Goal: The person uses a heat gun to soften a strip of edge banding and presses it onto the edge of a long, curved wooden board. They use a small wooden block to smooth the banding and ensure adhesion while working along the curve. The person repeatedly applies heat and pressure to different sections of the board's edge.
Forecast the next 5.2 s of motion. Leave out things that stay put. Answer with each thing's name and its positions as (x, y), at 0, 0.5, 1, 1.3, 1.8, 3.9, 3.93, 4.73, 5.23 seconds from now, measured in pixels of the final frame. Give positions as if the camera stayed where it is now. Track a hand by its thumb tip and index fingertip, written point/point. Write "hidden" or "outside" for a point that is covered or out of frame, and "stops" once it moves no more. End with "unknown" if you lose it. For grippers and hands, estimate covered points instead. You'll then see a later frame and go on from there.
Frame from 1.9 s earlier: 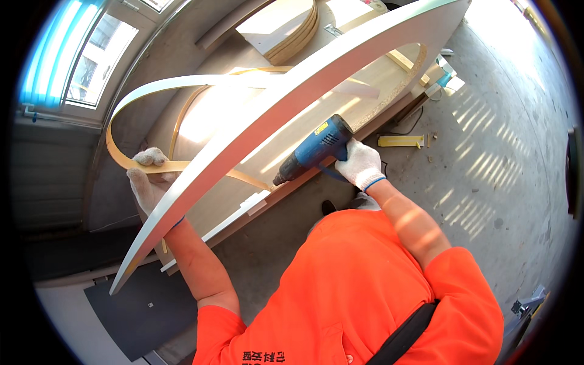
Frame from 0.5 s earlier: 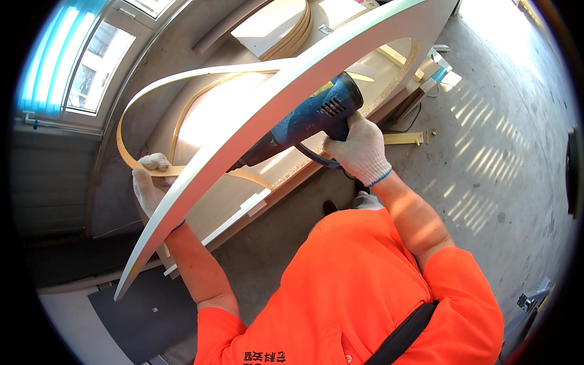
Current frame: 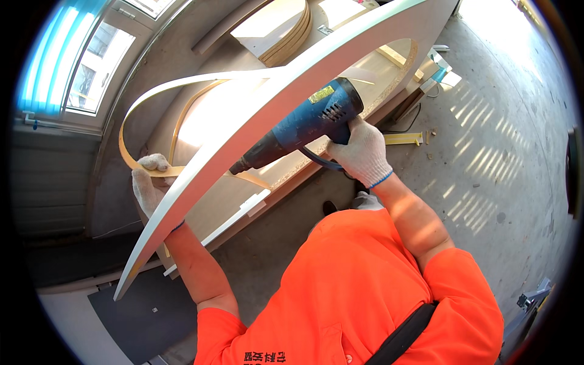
blue heat gun: (306, 123) (308, 131) (312, 141) (313, 147) (316, 152) (309, 136) (309, 136) (307, 128) (308, 138)
right hand: (332, 142)/(340, 121) (334, 148)/(342, 130) (337, 156)/(341, 138) (337, 160)/(341, 145) (337, 166)/(343, 153) (334, 153)/(340, 136) (334, 152)/(340, 136) (331, 147)/(338, 128) (333, 154)/(339, 136)

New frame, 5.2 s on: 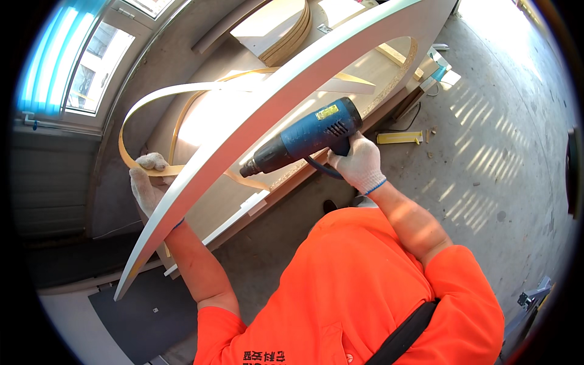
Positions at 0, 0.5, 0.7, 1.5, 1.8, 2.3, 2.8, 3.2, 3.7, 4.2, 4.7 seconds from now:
blue heat gun: (308, 136) (314, 150) (315, 152) (307, 136) (306, 123) (309, 138) (315, 153) (312, 149) (328, 140) (456, 82) (408, 50)
white edge banding strip: (162, 172) (161, 171) (161, 171) (161, 171) (162, 172) (161, 171) (160, 170) (160, 170) (159, 168) (177, 161) (231, 142)
left hand: (133, 172)/(150, 159) (130, 173)/(151, 161) (130, 174)/(150, 162) (132, 172)/(150, 158) (132, 174)/(151, 160) (132, 172)/(151, 158) (131, 172)/(151, 159) (131, 172)/(151, 159) (131, 168)/(153, 157) (147, 160)/(165, 154) (214, 134)/(222, 131)
right hand: (333, 152)/(339, 134) (336, 164)/(342, 151) (335, 165)/(341, 152) (332, 153)/(338, 135) (327, 143)/(333, 125) (334, 153)/(340, 135) (336, 166)/(343, 155) (332, 163)/(341, 149) (344, 158)/(356, 143) (450, 101)/(451, 106) (425, 92)/(425, 95)

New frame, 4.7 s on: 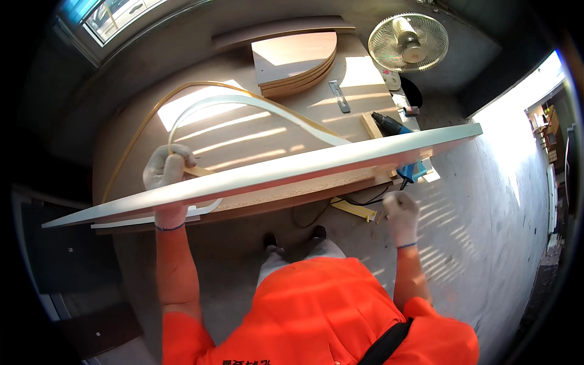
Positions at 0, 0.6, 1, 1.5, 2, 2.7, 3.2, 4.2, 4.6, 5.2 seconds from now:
white edge banding strip: (187, 168) (285, 185) (281, 193) (284, 193) (286, 194) (292, 193) (295, 194) (359, 169) (384, 159) (344, 176)
small wooden block: (371, 128) (371, 128) (371, 128) (371, 128) (371, 128) (371, 128) (371, 128) (371, 128) (371, 128) (382, 133)
left hand: (176, 153)/(184, 155) (298, 204)/(292, 171) (212, 214)/(201, 198) (207, 212)/(203, 204) (208, 213)/(203, 202) (272, 228)/(263, 201) (306, 223)/(303, 196) (299, 186)/(288, 165) (289, 197)/(283, 176) (278, 195)/(275, 182)
right hand: (387, 196)/(386, 199) (289, 184)/(293, 181) (314, 179)/(316, 187) (317, 179)/(319, 189) (316, 180)/(319, 191) (316, 184)/(319, 193) (315, 184)/(319, 194) (317, 187)/(319, 184) (320, 199)/(324, 194) (380, 168)/(383, 158)

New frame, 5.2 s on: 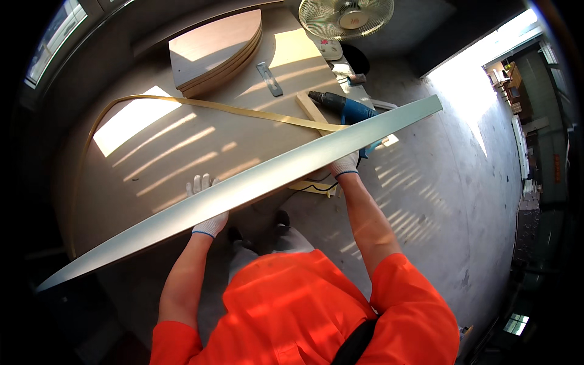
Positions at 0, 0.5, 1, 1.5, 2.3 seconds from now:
white edge banding strip: (284, 168) (250, 190) (247, 193) (244, 196) (228, 202)
small wooden block: (317, 117) (331, 239) (179, 227) (184, 220) (157, 226)
left hand: (222, 200)/(217, 187) (216, 203)/(210, 186) (166, 235)/(156, 209) (168, 230)/(162, 211) (161, 240)/(151, 217)
right hand: (326, 149)/(327, 138) (336, 248)/(336, 237) (214, 225)/(214, 202) (220, 223)/(226, 205) (197, 228)/(204, 221)

